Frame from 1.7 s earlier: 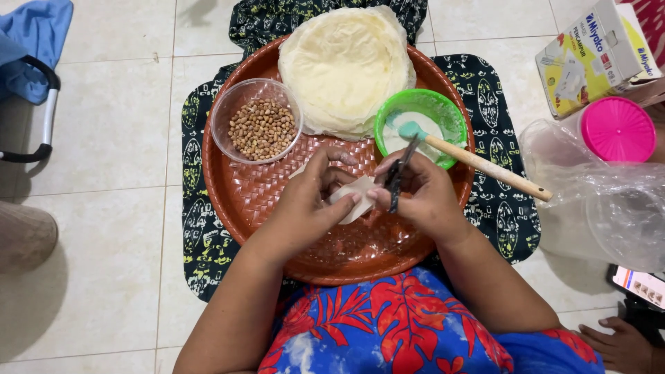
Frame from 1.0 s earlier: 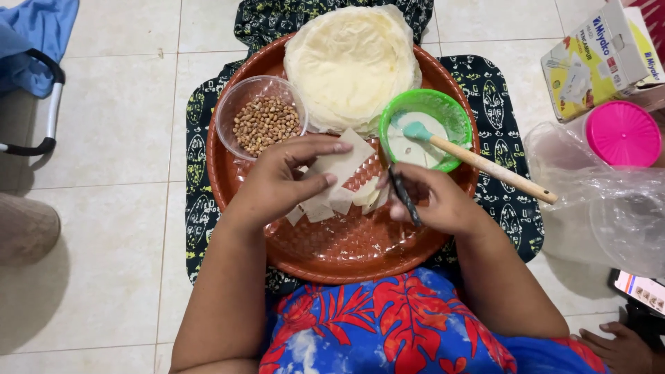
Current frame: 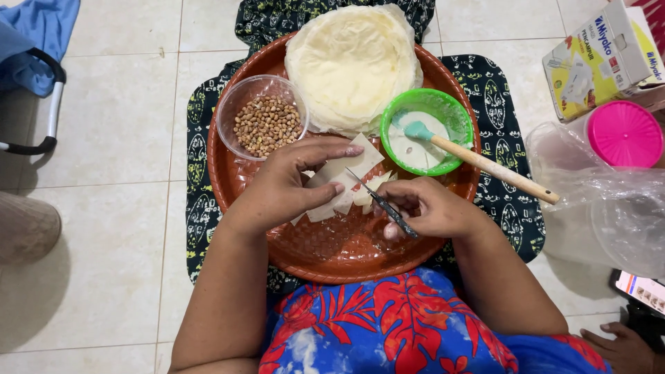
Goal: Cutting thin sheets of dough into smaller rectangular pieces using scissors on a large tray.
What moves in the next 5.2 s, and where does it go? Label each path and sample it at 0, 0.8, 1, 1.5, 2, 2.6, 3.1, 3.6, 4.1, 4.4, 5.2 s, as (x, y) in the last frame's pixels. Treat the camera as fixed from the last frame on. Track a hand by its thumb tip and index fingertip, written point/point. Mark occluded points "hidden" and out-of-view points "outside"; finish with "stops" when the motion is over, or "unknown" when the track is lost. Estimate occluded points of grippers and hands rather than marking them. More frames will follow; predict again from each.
black-handled scissors: (382, 204) (380, 204) (379, 204) (380, 206) (380, 176) (399, 179) (402, 168) (401, 166) (412, 166) (415, 172) (397, 213)
thin dough strip: (348, 169) (349, 179) (350, 182) (334, 182) (345, 194) (369, 195) (369, 191) (368, 193) (370, 194) (355, 162) (359, 175)
left hand: (339, 187)/(353, 151) (344, 197)/(358, 161) (348, 200)/(361, 162) (331, 199)/(343, 157) (347, 207)/(372, 147) (362, 199)/(373, 142) (362, 194)/(356, 181) (360, 201)/(360, 188) (361, 202)/(371, 184) (348, 179)/(351, 151) (347, 189)/(363, 154)
right hand: (384, 236)/(382, 215) (383, 236)/(382, 218) (381, 236)/(380, 217) (388, 238)/(385, 218) (363, 215)/(366, 183) (379, 195)/(387, 171) (381, 188)/(389, 166) (384, 187)/(389, 165) (388, 185)/(398, 163) (393, 204)/(391, 165) (400, 248)/(399, 225)

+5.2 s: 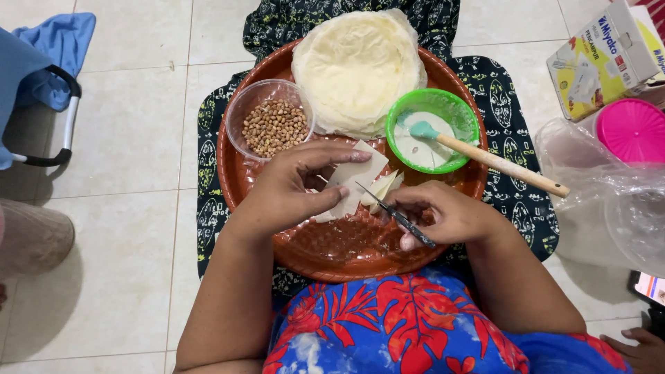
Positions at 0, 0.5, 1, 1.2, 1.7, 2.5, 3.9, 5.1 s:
black-handled scissors: (395, 214) (393, 215) (389, 213) (390, 212) (387, 211) (423, 143) (419, 168) (411, 186)
thin dough strip: (355, 177) (356, 180) (362, 186) (364, 187) (369, 190) hidden hidden hidden
thin dough strip: hidden hidden hidden hidden hidden hidden (385, 177) (330, 146)
left hand: (344, 191)/(358, 156) (346, 195)/(364, 160) (348, 200)/(369, 167) (352, 200)/(371, 167) (357, 206)/(375, 172) (350, 185)/(359, 168) (367, 188)/(364, 180) (329, 143)/(315, 138)
right hand: (399, 249)/(398, 226) (398, 252)/(395, 227) (398, 249)/(397, 226) (395, 250)/(396, 227) (394, 248)/(396, 226) (404, 168)/(403, 153) (395, 179)/(411, 148) (389, 207)/(390, 173)

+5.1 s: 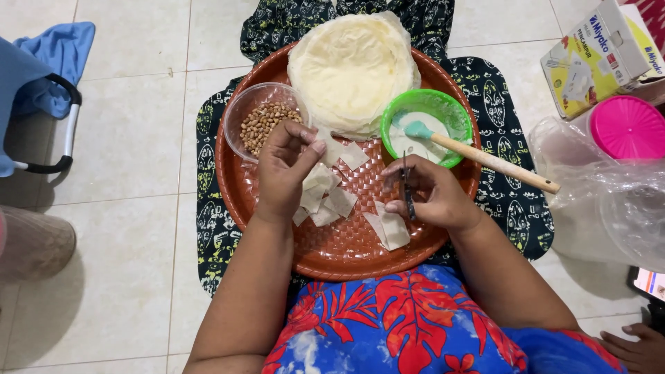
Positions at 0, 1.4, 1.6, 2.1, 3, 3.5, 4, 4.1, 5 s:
black-handled scissors: (406, 187) (390, 194) (389, 193) (385, 189) (383, 189) (381, 190) (394, 181) (397, 182) (416, 164)
thin dough strip: (326, 149) (344, 154) (347, 158) (349, 162) (349, 170) (347, 175) (349, 186) (360, 193) (376, 173)
left hand: (325, 146)/(311, 141) (349, 170)/(348, 142) (351, 174)/(352, 143) (352, 178)/(351, 132) (352, 178)/(350, 134) (347, 169)/(348, 167) (354, 179)/(357, 178) (359, 185)/(364, 182) (360, 196)/(369, 187)
right hand: (386, 208)/(385, 174) (381, 220)/(383, 199) (382, 221)/(383, 201) (382, 218)/(383, 201) (383, 217)/(382, 200) (382, 218)/(382, 202) (380, 211)/(382, 186) (377, 210)/(382, 179) (384, 171)/(406, 150)

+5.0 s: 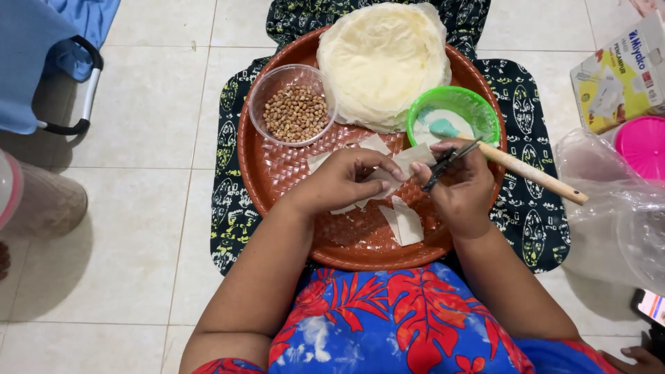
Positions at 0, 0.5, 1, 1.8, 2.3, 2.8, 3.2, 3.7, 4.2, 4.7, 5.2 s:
black-handled scissors: (447, 161) (452, 164) (417, 188) (402, 196) (402, 198) (401, 195) (401, 195) (401, 197) (398, 198) stops
thin dough strip: (405, 166) (388, 152) (369, 131) (378, 154) (379, 155) (377, 154) (374, 157) (373, 158) (373, 162) (370, 165) (371, 167)
left hand: (386, 188)/(397, 180) (372, 177)/(389, 153) (363, 156)/(370, 123) (376, 174)/(386, 141) (375, 176)/(386, 144) (372, 175)/(389, 140) (364, 179)/(384, 139) (362, 182)/(385, 140) (363, 184)/(386, 142) (362, 186)/(385, 146) (366, 189)/(390, 149)
right hand: (414, 166)/(438, 146) (414, 178)/(431, 153) (404, 214)/(403, 193) (399, 227)/(398, 206) (398, 229)/(396, 207) (399, 227)/(397, 205) (399, 227)/(396, 205) (399, 229)/(398, 207) stops

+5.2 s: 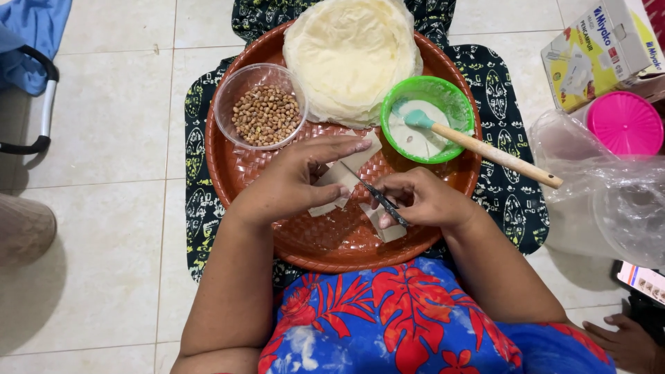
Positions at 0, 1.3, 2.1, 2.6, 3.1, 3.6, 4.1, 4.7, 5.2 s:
black-handled scissors: (375, 193) (392, 180) (420, 156) (397, 175) (382, 200) (380, 201) (378, 203) (375, 202) (403, 183)
thin dough strip: (346, 166) (326, 174) (374, 179) (347, 149) (341, 157) (348, 164) (352, 167) (355, 167) (327, 148)
left hand: (343, 188)/(364, 146) (315, 192)/(332, 152) (371, 190)/(378, 160) (344, 167)/(352, 138) (335, 173)/(347, 142) (342, 182)/(359, 153) (347, 189)/(366, 163) (348, 193)/(366, 161) (329, 168)/(339, 140)
right hand: (380, 226)/(378, 208) (383, 207)/(380, 185) (391, 177)/(401, 152) (390, 201)/(383, 173) (387, 233)/(379, 212) (385, 234)/(378, 213) (383, 236)/(380, 215) (380, 234)/(379, 216) (395, 214)/(388, 188)

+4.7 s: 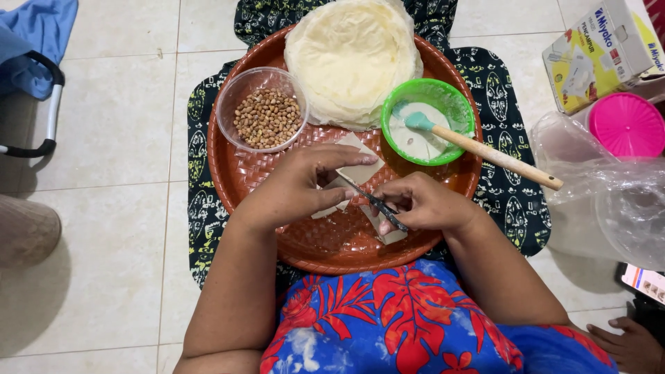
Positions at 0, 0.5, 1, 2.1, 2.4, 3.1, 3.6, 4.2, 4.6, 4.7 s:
black-handled scissors: (375, 202) (403, 182) (439, 144) (440, 141) (437, 140) (417, 171) (434, 150) (397, 176) (378, 188) (379, 187)
thin dough strip: (354, 166) (327, 147) hidden hidden hidden hidden hidden hidden hidden hidden
thin dough strip: hidden (387, 220) (395, 224) (382, 209) (383, 197) (384, 178) (390, 153) (354, 134) (337, 149) (338, 154)
left hand: (348, 192)/(365, 161) (329, 168)/(339, 140) (380, 216)/(408, 202) (367, 206)/(373, 189) (367, 193)/(368, 183) (374, 169)/(374, 160) (386, 174)/(360, 115) (361, 156)/(359, 137) (340, 161)/(339, 121) (339, 168)/(343, 128)
right hand: (380, 233)/(379, 215) (395, 213)/(388, 188) (426, 179)/(414, 156) (427, 174)/(416, 151) (422, 175)/(413, 151) (385, 199)/(396, 172) (391, 170)/(406, 155) (379, 207)/(379, 173) (378, 220)/(373, 199) (379, 219)/(375, 200)

